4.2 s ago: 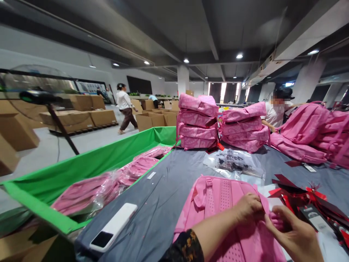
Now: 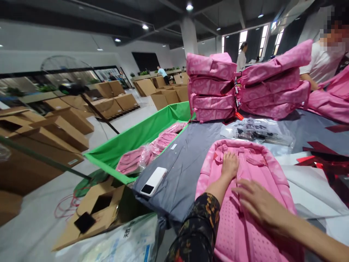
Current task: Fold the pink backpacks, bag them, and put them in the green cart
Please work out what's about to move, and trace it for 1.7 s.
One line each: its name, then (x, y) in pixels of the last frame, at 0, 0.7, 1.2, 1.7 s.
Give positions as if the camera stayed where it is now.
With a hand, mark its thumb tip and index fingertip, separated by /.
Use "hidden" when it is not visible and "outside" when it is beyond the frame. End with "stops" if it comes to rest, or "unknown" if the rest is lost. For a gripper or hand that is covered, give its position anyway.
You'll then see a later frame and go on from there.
pink backpack: (248, 200) (244, 193) (242, 186) (236, 186)
left hand: (238, 158)/(239, 155) (247, 220)/(245, 220) (236, 190)/(240, 181) (236, 194)/(236, 182)
right hand: (242, 190)/(234, 181) (253, 184)/(244, 177) (233, 226)/(232, 225) outside/(283, 256)

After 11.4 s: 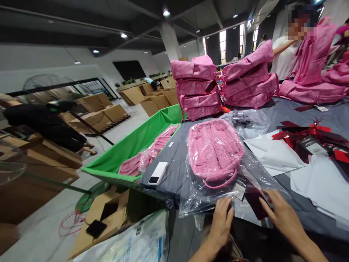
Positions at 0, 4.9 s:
clear plastic bag: (219, 166) (224, 172)
left hand: (234, 212)/(235, 203) (171, 206)/(174, 210)

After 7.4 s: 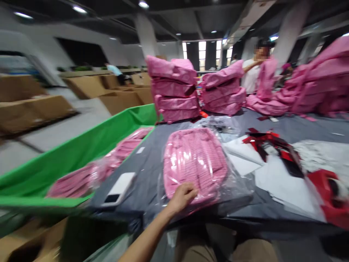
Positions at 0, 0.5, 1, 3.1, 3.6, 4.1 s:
pink backpack: (194, 164) (191, 165) (192, 166) (202, 161) stops
clear plastic bag: (199, 171) (191, 172) (194, 172) (207, 165) stops
left hand: (201, 190)/(192, 200) (202, 191)/(193, 200) (202, 191)/(193, 200) (178, 198)/(177, 201) (178, 198)/(176, 201) (180, 197)/(180, 197)

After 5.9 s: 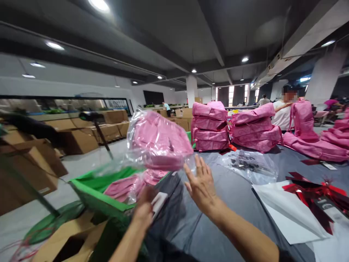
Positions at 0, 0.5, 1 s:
pink backpack: (161, 140) (147, 180) (147, 180)
clear plastic bag: (155, 144) (145, 182) (145, 182)
left hand: (182, 203)/(175, 198) (223, 245)/(224, 244) (220, 250)/(219, 226)
right hand: (187, 189)/(185, 173) outside/(274, 261) unknown

